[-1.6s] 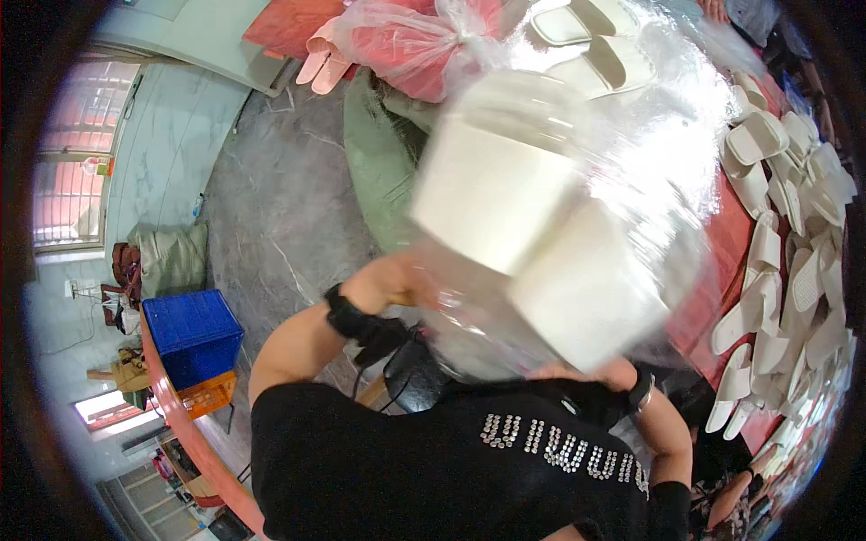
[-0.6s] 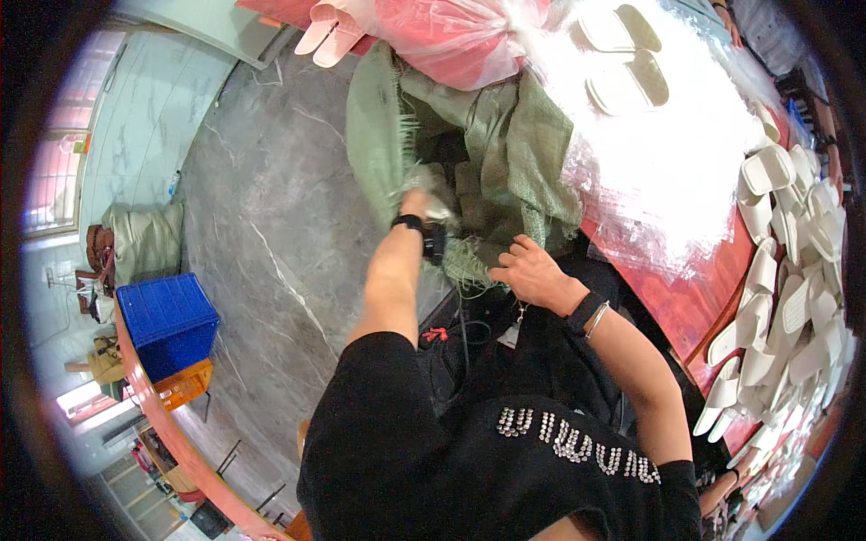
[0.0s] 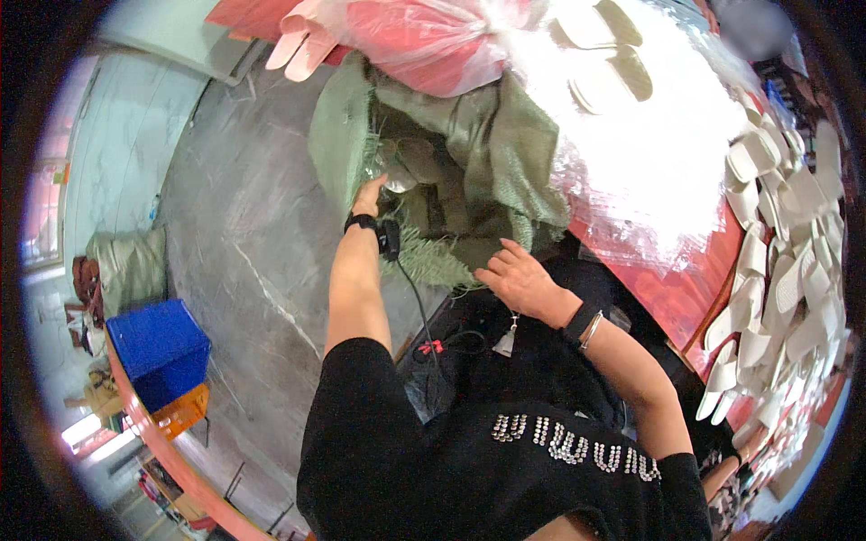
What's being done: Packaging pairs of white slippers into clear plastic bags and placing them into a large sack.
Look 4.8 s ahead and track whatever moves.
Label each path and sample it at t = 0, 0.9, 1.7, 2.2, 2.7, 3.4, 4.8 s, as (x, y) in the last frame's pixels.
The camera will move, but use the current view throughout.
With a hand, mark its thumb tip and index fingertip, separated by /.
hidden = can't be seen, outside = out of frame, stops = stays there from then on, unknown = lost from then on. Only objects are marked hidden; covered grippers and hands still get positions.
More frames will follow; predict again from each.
green woven sack: (440, 173) (457, 167) stops
clear plastic bag: hidden (648, 160) (730, 153) (765, 213) (728, 227) (698, 268) (737, 272)
left hand: (381, 172)/(377, 177) (625, 188)/(634, 163) (733, 3)/(727, 7) (777, 142)/(783, 151) (721, 193)/(705, 185) (673, 224)/(671, 211) (733, 217)/(726, 194)
right hand: (497, 283)/(482, 276) (677, 212)/(685, 201) (663, 199)/(663, 176) (758, 286)/(764, 254) (695, 267)/(740, 258) (678, 271)/(698, 247) (708, 331)/(705, 282)

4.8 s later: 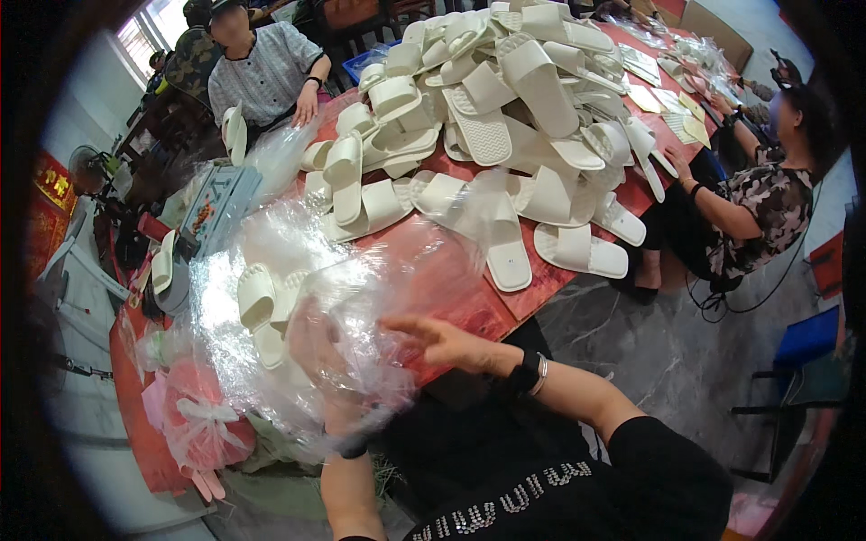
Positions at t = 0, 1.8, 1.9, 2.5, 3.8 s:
clear plastic bag: (392, 298) (481, 353) (482, 358) (456, 358) (434, 334)
white slipper: (441, 197) (434, 201) (434, 200) (440, 246) (281, 259)
white slipper: (501, 230) (501, 230) (501, 230) (501, 230) (356, 279)
left hand: (326, 312)/(317, 302) (443, 218)/(430, 216) (442, 217)/(427, 215) (423, 248)/(421, 242) (319, 299)/(331, 277)
right hand: (420, 372)/(385, 352) (519, 332)/(515, 332) (519, 327)/(515, 326) (506, 329)/(501, 322) (484, 333)/(465, 323)

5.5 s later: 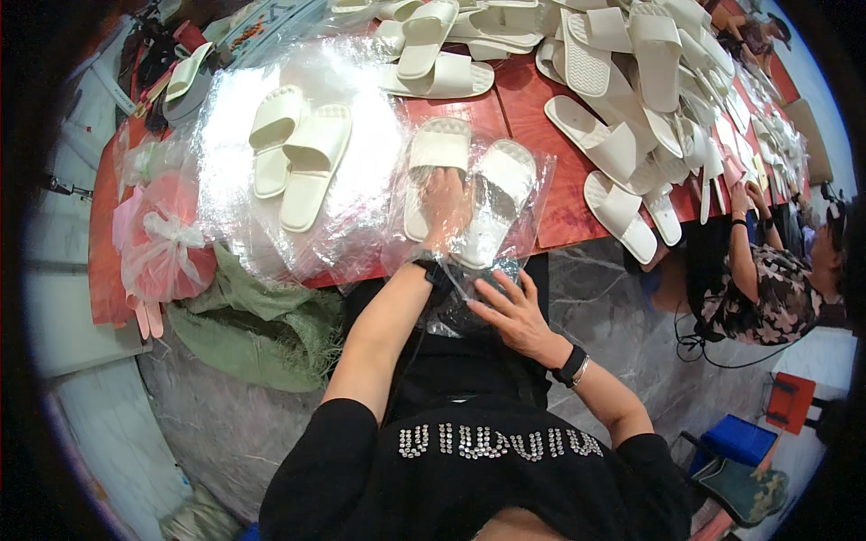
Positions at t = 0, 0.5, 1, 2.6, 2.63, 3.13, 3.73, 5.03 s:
clear plastic bag: (474, 216) (469, 219) (468, 218) (460, 227) (459, 227) (467, 220) (490, 216) (492, 214)
white slipper: (436, 173) (438, 177) (439, 176) (437, 172) (437, 172) (437, 172) (454, 190) (468, 207)
white slipper: (495, 200) (504, 190) (498, 187) (493, 189) (493, 189) (493, 189) (512, 199) (522, 219)
left hand: (470, 186)/(451, 174) (495, 263)/(512, 231) (488, 256)/(496, 222) (381, 310)/(387, 286) (372, 311)/(378, 294) (372, 297)/(407, 264) (448, 287)/(465, 270) (483, 232)/(427, 205)
right hand: (500, 316)/(469, 305) (511, 316)/(487, 297) (522, 311)/(501, 285) (513, 281)/(493, 257) (513, 281)/(493, 257) (501, 284)/(495, 277) (554, 254)/(537, 257) (527, 258)/(524, 250)

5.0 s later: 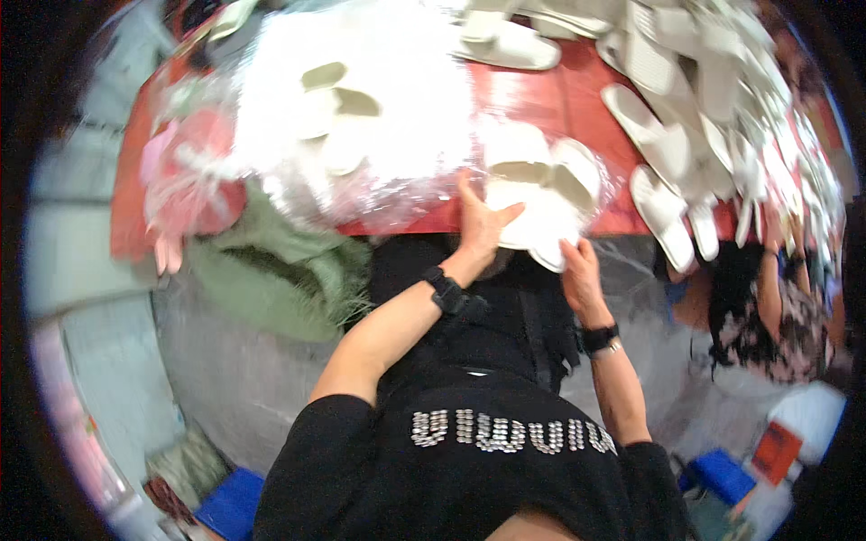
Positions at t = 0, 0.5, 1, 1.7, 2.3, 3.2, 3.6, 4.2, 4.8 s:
green woven sack: (277, 270) (277, 270) (277, 270) (271, 266) (240, 290) (332, 229) stops
clear plastic bag: (539, 189) (436, 132) (229, 337) (322, 248) (315, 291) hidden hidden hidden hidden
white slipper: (514, 179) (412, 136) (200, 360) (318, 253) (303, 296) hidden hidden hidden hidden
white slipper: (566, 200) (515, 98) (234, 331) (333, 243) (327, 287) hidden hidden hidden hidden
pair of white slippers: (338, 108) (338, 108) (338, 108) (338, 108) (338, 108) (341, 111) (356, 97) (343, 92) (342, 93)
clear plastic bag: hidden hidden hidden hidden hidden hidden (430, 122) (514, 129) (559, 148)
left hand: (527, 205)/(473, 168) (401, 245)/(409, 191) (240, 395)/(229, 371) (329, 265)/(327, 256) (302, 317)/(295, 323) (343, 129)/(334, 100) (341, 93)/(347, 71) (332, 85)/(334, 69) (330, 97)/(336, 74)
right hand: (565, 241)/(563, 232) (521, 241)/(509, 196) (338, 327)/(313, 313) (377, 329)/(367, 342) (363, 336)/(336, 333) (428, 135)/(439, 96) (486, 107)/(494, 102) (595, 100)/(596, 101) (663, 184)/(657, 190)

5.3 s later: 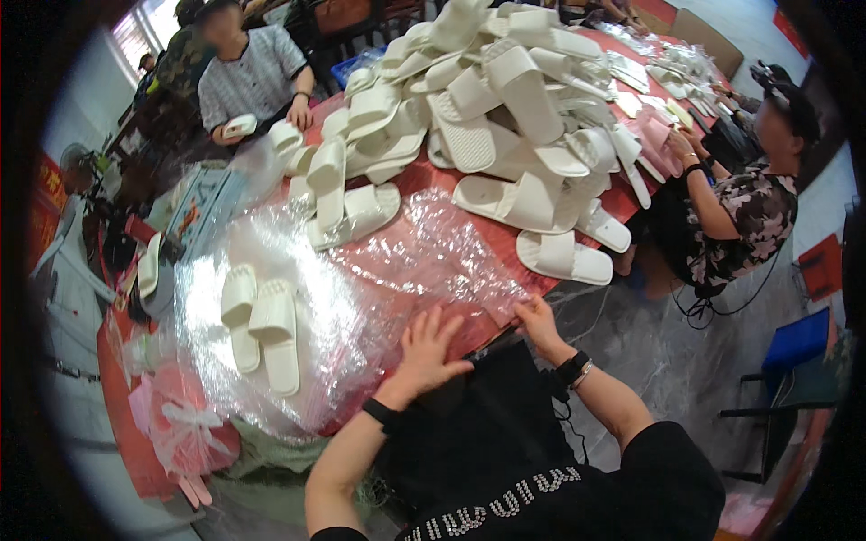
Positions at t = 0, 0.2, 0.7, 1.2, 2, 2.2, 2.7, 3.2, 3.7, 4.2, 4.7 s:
clear plastic bag: (433, 264) (438, 268) (442, 274) (436, 273) (469, 309) (469, 309) (469, 309) (469, 309) (475, 315) (488, 295) (434, 263)
white slipper: (525, 92) (525, 92) (523, 89) (512, 88) (411, 318) (403, 346) (402, 329) (389, 319) (374, 299) (382, 299) (438, 339)
white slipper: (562, 70) (562, 70) (562, 70) (562, 80) (445, 279) (433, 291) (437, 288) (435, 297) (426, 307) (436, 318) (485, 390)
left hand: (467, 366)/(456, 318) (466, 358)/(461, 321) (452, 363)/(450, 336) (451, 371)/(449, 343) (406, 340)/(395, 315) (395, 337)/(366, 321) (397, 337)/(369, 314) (419, 302)/(398, 302) (395, 306)/(394, 298) (400, 303)/(407, 297) (443, 375)/(440, 351)
right hand: (515, 304)/(515, 303) (515, 308)/(516, 310) (541, 118)/(554, 94) (532, 84)/(548, 76) (435, 304)/(438, 288) (427, 323)/(428, 302) (472, 322)/(473, 296) (469, 344)/(467, 320) (470, 323)/(463, 294) (459, 302)/(443, 275) (426, 306)/(419, 283)

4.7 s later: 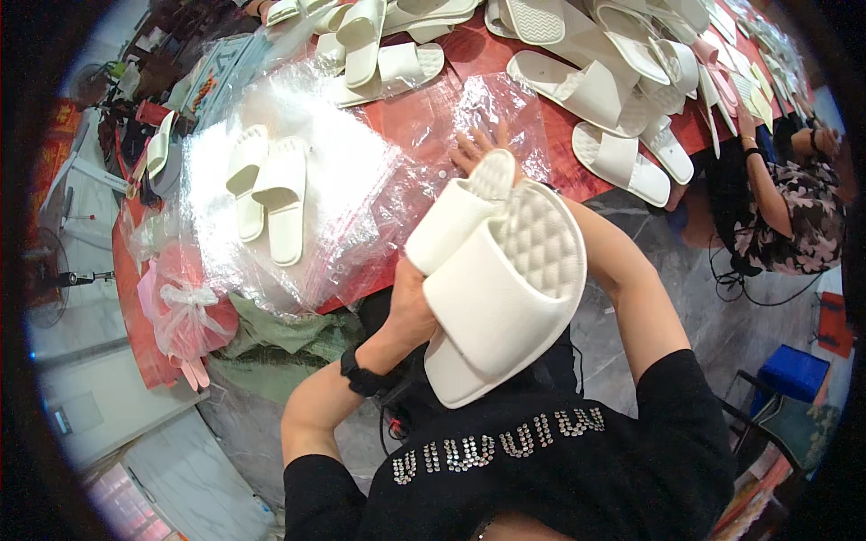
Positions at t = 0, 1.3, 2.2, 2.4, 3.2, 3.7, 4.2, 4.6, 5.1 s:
clear plastic bag: (467, 135) (478, 174) (473, 165) (491, 166) (457, 174) (465, 214) (463, 215) (463, 219) (450, 222)
white slipper: (457, 216) (382, 167) (374, 172) (377, 171) (410, 203) (412, 175) (417, 181) stops
white slipper: (503, 291) (404, 180) (397, 188) (426, 208) (469, 218) (475, 182) stops
left hand: (456, 262)/(458, 233) (386, 160)/(406, 158) (378, 171)/(396, 168) (384, 193)/(401, 182) (432, 211)/(442, 199) (446, 179)/(440, 174) (482, 218)/(464, 188) (447, 233)/(429, 201) (354, 315)/(352, 302)
right hand: (451, 182)/(446, 156) (505, 222)/(494, 213) (549, 174)/(526, 160) (535, 164)/(505, 146) (507, 254)/(444, 240) (494, 349)/(450, 356) (527, 307)/(488, 298) (538, 305)/(511, 294) (512, 258)/(488, 252)

